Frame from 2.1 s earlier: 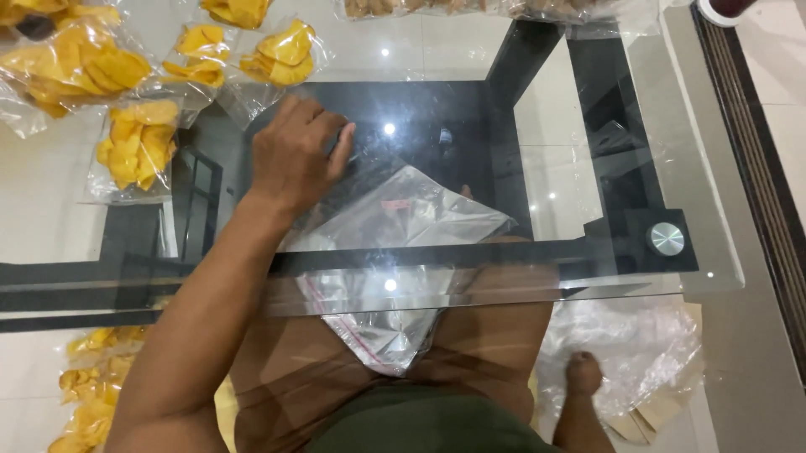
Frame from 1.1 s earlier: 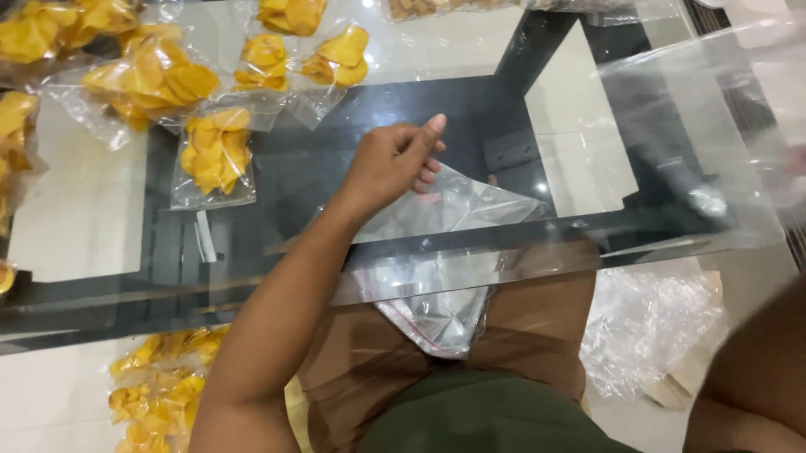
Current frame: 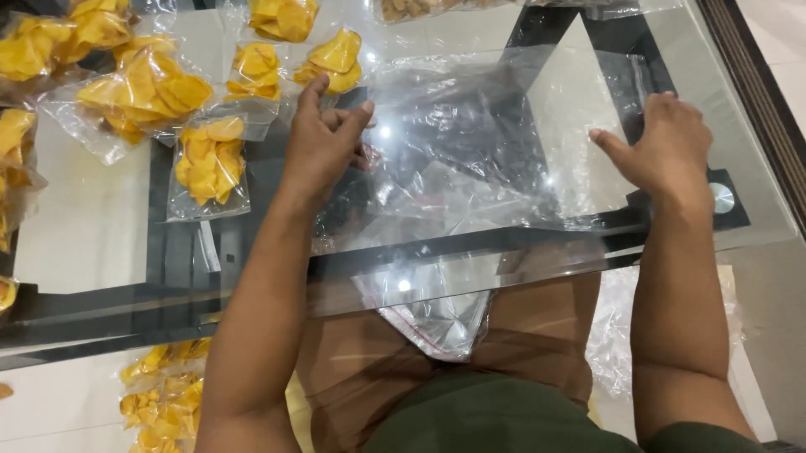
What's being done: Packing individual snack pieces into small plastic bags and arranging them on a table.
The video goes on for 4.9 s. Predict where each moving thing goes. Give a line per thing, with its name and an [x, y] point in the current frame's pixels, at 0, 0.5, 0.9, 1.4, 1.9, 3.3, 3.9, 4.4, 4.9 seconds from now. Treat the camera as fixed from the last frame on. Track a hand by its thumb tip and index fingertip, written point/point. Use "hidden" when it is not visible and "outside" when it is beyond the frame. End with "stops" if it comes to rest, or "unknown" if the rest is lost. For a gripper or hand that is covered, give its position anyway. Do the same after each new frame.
large clear plastic bag: [497, 145] [501, 121] [488, 135] [420, 144] [407, 152] [440, 101] [500, 64] [501, 110] [445, 94]
small bag of yellow chips: [331, 63] [331, 63] [331, 63] [331, 63] [331, 63] [331, 63] [331, 63] [296, 19] [327, 9]
left hand: [368, 105]/[323, 75] [369, 95]/[372, 72] [333, 105]/[323, 85] [516, 127]/[493, 106] [483, 106]/[483, 111] [529, 123]/[540, 95] [333, 81]/[311, 18] [294, 36]/[280, 11] [315, 16]/[314, 13]
right hand: [590, 130]/[644, 126] [620, 124]/[628, 115] [599, 125]/[630, 123] [569, 86]/[575, 46] [508, 100]/[504, 71] [545, 98]/[508, 90] [609, 41]/[600, 29] [603, 72]/[586, 76] [529, 43]/[563, 7]

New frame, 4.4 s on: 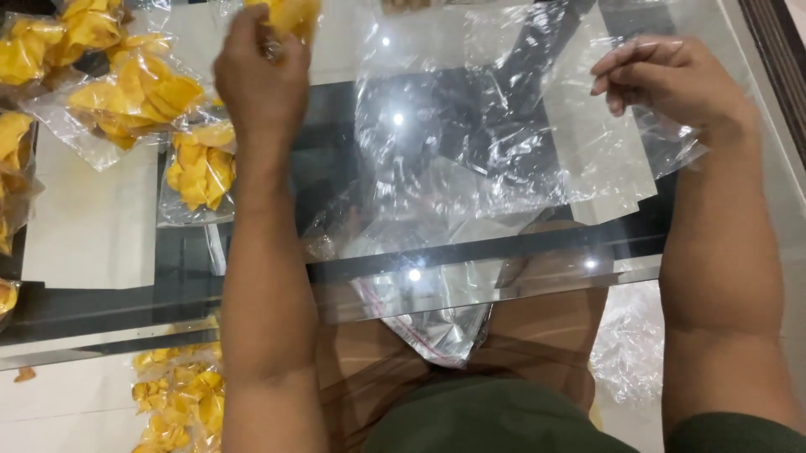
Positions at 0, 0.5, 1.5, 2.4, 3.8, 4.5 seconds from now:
large clear plastic bag: [504, 113] [444, 96] [410, 106] stops
small bag of yellow chips: [285, 21] [314, 12] [454, 139] [466, 170] [461, 167] [458, 169]
left hand: [285, 37]/[270, 12] [303, 19]/[306, 12] [459, 89]/[455, 69] [461, 98]/[468, 91] [433, 100]/[444, 92] [450, 105]/[449, 95]
right hand: [617, 72]/[598, 77] [535, 42]/[573, 2] [486, 104]/[479, 98] [482, 98]/[477, 88] [499, 93]/[482, 88] [487, 104]/[489, 100]

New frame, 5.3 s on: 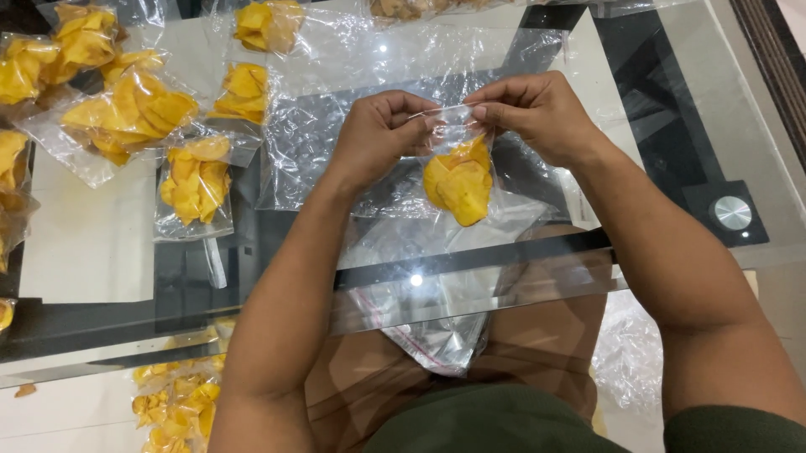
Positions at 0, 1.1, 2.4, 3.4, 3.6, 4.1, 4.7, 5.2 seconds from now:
small bag of yellow chips: [458, 177] [452, 158] [449, 159] [447, 145] [452, 141] [451, 76] [430, 98] [482, 47]
left hand: [438, 122]/[440, 114] [417, 106]/[437, 94] [440, 107]/[436, 99] [424, 114]/[439, 90] [428, 128]/[446, 96] [450, 109]/[457, 90] [484, 125]/[507, 108] [491, 129]/[485, 82]
right hand: [476, 112]/[466, 101] [487, 98]/[473, 90] [477, 114]/[469, 101] [484, 106]/[474, 98] [487, 99]/[478, 90] [499, 68]/[490, 76] [476, 94]/[471, 97] [521, 59]/[523, 48]

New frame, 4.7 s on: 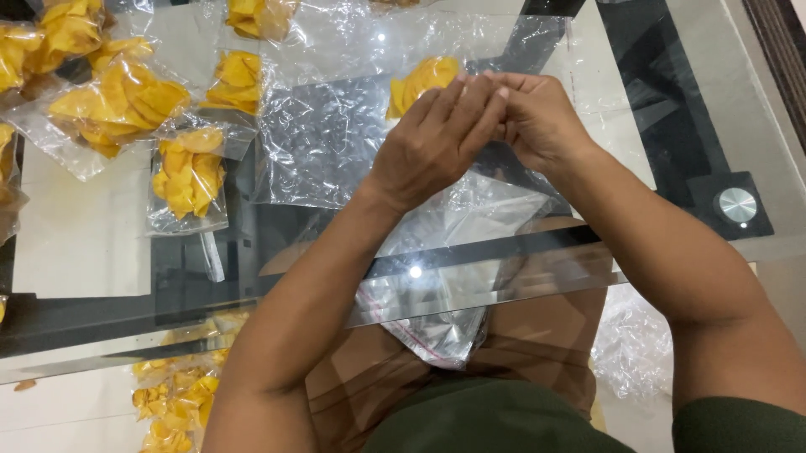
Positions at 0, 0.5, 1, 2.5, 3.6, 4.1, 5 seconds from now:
large clear plastic bag: [403, 111] [403, 111] [410, 111] [390, 116] [468, 170] [471, 173] [477, 174]
small bag of yellow chips: [426, 88] [481, 34] [623, 31] [463, 77] [363, 91] [346, 91] [342, 85]
left hand: [481, 116]/[504, 97] [488, 120]/[482, 70] [464, 120]/[448, 87] [515, 180]/[525, 157] [581, 260]/[605, 258] [536, 183]/[540, 139] [395, 123]/[388, 72]
right hand: [473, 83]/[468, 86] [519, 47]/[522, 34] [680, 2]/outside [515, 74]/[526, 70] [431, 127]/[406, 113] [413, 120]/[389, 111] [420, 125]/[398, 90]

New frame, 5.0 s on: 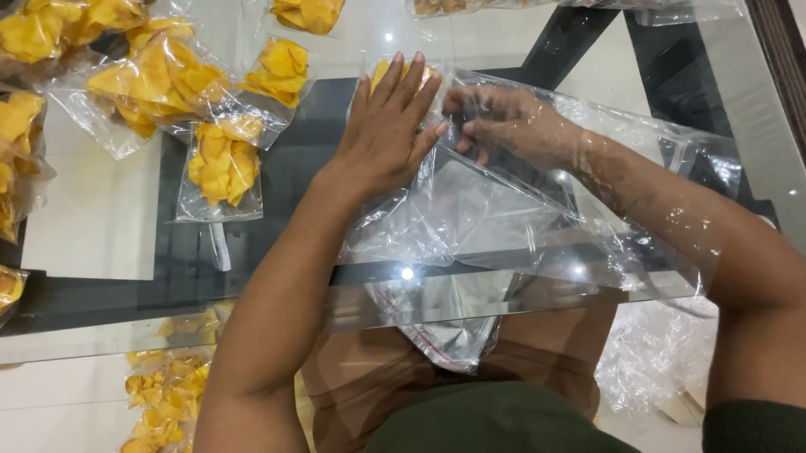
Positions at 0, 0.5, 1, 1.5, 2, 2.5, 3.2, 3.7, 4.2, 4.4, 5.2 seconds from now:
large clear plastic bag: [523, 182] [531, 161] [538, 137] [533, 135] [526, 145] stops
small bag of yellow chips: [277, 73] [277, 73] [277, 73] [277, 73] [277, 73] [294, 55] [425, 83] [503, 111] [471, 174] [471, 176] [476, 182]
left hand: [441, 125]/[437, 75] [445, 119]/[432, 69] [447, 112]/[427, 59] [453, 120]/[436, 55] [375, 72]/[344, 16] [311, 81]/[263, 26] [394, 61]/[430, 59] [417, 61]/[435, 117] [464, 124]/[468, 104] [459, 125]/[466, 111] [457, 115]/[469, 96]
right hand: [467, 129]/[446, 93] [517, 111]/[501, 81] [739, 3]/[625, 70] [647, 63]/[641, 80] [698, 32]/[698, 28] [722, 25]/[718, 26] [481, 136]/[474, 82] [546, 76]/[540, 67] [483, 124]/[483, 107] [484, 124]/[481, 108] [499, 113]/[488, 95]

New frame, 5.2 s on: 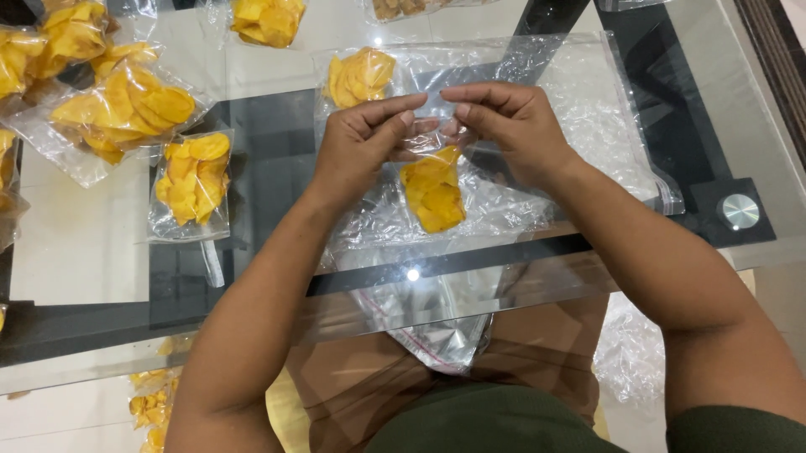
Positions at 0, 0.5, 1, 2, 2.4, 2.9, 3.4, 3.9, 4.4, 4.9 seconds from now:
small bag of yellow chips: [432, 185] [432, 183] [431, 182] [435, 173] [440, 168] [438, 166] [434, 156] [432, 153] [418, 153] [419, 154]

